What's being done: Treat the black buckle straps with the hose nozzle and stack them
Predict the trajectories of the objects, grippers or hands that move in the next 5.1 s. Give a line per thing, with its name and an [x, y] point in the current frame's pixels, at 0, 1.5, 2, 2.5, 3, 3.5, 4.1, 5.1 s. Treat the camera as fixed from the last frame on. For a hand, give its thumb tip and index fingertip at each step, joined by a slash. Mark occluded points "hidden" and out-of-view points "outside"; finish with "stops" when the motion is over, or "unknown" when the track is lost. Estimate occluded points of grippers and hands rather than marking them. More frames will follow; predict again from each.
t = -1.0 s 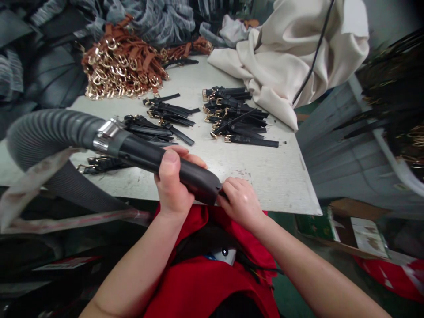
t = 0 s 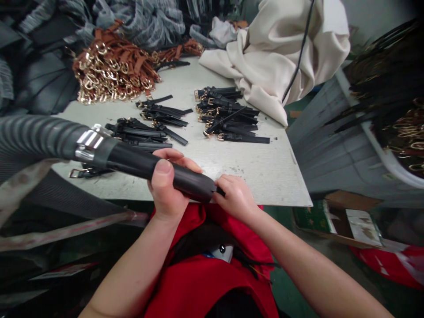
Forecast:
black hose nozzle: [159, 170] [139, 181] [100, 196] [145, 174] [124, 182] [164, 174] [93, 196] [158, 172]
black buckle strap: [221, 191] [217, 189] [217, 187] [218, 189] [214, 193] [224, 191] [211, 191] [218, 198]
left hand: [154, 156]/[171, 156] [133, 168]/[149, 166] [81, 182]/[117, 177] [141, 163]/[159, 161] [125, 169]/[149, 167] [160, 162]/[171, 163] [77, 180]/[119, 175] [151, 160]/[165, 161]
right hand: [211, 190]/[212, 192] [213, 189]/[208, 187] [217, 190]/[218, 186] [212, 189]/[213, 192] [214, 193]/[211, 194] [216, 191]/[212, 192] [213, 192]/[210, 194] [215, 198]/[211, 198]

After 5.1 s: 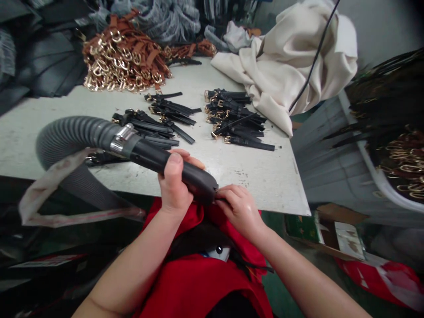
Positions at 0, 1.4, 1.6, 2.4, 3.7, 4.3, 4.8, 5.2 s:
black hose nozzle: [172, 167] hidden hidden [143, 170] [107, 185] [108, 189] [102, 196] [94, 199]
black buckle strap: [221, 199] [239, 151] stops
black buckle strap: [178, 131] [161, 125] [179, 135] [219, 178] [213, 175] [211, 174] [210, 175] [209, 176]
right hand: [219, 198]/[215, 199] [180, 138]/[182, 136] [199, 146]/[198, 144] [212, 181]/[209, 179] [208, 183]/[204, 177] [211, 181]/[202, 174] [210, 182]/[205, 175] [201, 179]/[196, 176]

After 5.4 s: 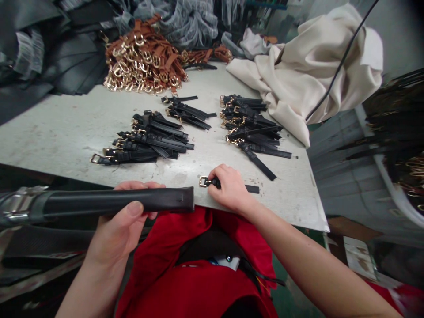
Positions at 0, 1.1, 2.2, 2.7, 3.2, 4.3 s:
black hose nozzle: [119, 202] [111, 210] [102, 213] [119, 215] [191, 174] [192, 166]
black buckle strap: [229, 185] [231, 186] [232, 183] [234, 185] [239, 184] [240, 184]
left hand: [143, 202]/[144, 190] [136, 209]/[137, 196] [127, 212]/[130, 199] [147, 213]/[147, 197] [212, 179]/[202, 168] [215, 170]/[204, 161]
right hand: [213, 185]/[209, 181] [216, 187]/[211, 184] [220, 183]/[218, 185] [216, 182]/[217, 176] [229, 186]/[225, 180] [236, 183]/[230, 175]

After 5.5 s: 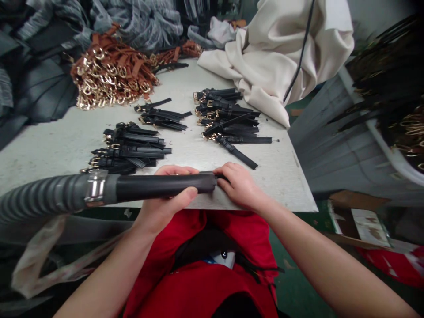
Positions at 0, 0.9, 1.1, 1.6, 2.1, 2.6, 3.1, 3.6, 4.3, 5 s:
black hose nozzle: [166, 185] [113, 204] [113, 209] [105, 216] [93, 227] [96, 228] [96, 231] [101, 230] [147, 214] [121, 199]
left hand: [197, 189]/[187, 177] [150, 196]/[141, 184] [148, 204]/[143, 190] [141, 209]/[140, 196] [132, 219]/[132, 204] [131, 221]/[133, 206] [133, 223]/[132, 209] [138, 224]/[137, 209] [184, 212]/[174, 195] [162, 195]/[156, 182]
right hand: [219, 178]/[213, 175] [215, 182]/[212, 177] [218, 182]/[212, 177] [214, 182]/[214, 185] [219, 180]/[216, 184] [217, 183]/[216, 186] [220, 181]/[216, 185] [219, 185]/[218, 188] [223, 182]/[215, 175] [222, 178]/[210, 166]

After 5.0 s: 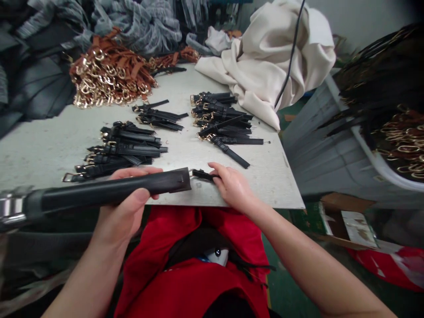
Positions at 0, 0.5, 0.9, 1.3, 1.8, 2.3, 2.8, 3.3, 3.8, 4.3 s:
black hose nozzle: [117, 189] [141, 185] [157, 172] [171, 164] [153, 176] [135, 177] [88, 197] [89, 206] [102, 204] [133, 183]
left hand: [157, 187]/[151, 175] [173, 183]/[164, 173] [184, 174]/[176, 165] [186, 167]/[179, 159] [164, 174]/[157, 166] [158, 172]/[155, 166] [114, 191]/[115, 182] [117, 199]/[118, 190] [130, 199]/[131, 189] [168, 179]/[161, 170]
right hand: [215, 177]/[205, 165] [212, 172]/[208, 173] [213, 174]/[209, 171] [213, 173]/[208, 167] [211, 173]/[206, 173] [211, 175]/[206, 176] [204, 180]/[204, 176] [204, 180]/[204, 180] [203, 180]/[202, 180] [216, 177]/[212, 178]

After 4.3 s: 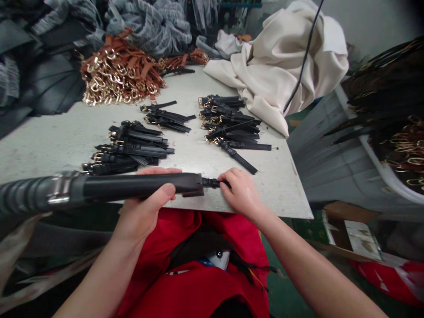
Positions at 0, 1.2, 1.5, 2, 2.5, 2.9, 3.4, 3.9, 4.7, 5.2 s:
black hose nozzle: [143, 186] [89, 210] [84, 219] [88, 225] [89, 231] [94, 231] [90, 231] [90, 233] [84, 236] [84, 240]
black buckle strap: [223, 184] [219, 185] [220, 192] [220, 199] [220, 201] [221, 201] [220, 201] stops
left hand: [178, 184]/[170, 174] [123, 202]/[122, 190] [127, 212]/[125, 199] [133, 216]/[132, 202] [134, 223]/[133, 206] [134, 225]/[136, 207] [133, 224]/[133, 207] [131, 225]/[132, 209] [125, 228]/[128, 211] [123, 233]/[128, 214]
right hand: [222, 182]/[217, 182] [214, 184]/[214, 182] [213, 194]/[211, 194] [211, 203]/[207, 199] [215, 205]/[204, 198] [211, 205]/[205, 200] [214, 204]/[213, 208] [213, 205]/[210, 209] [213, 203]/[210, 208] [214, 206]/[210, 212]

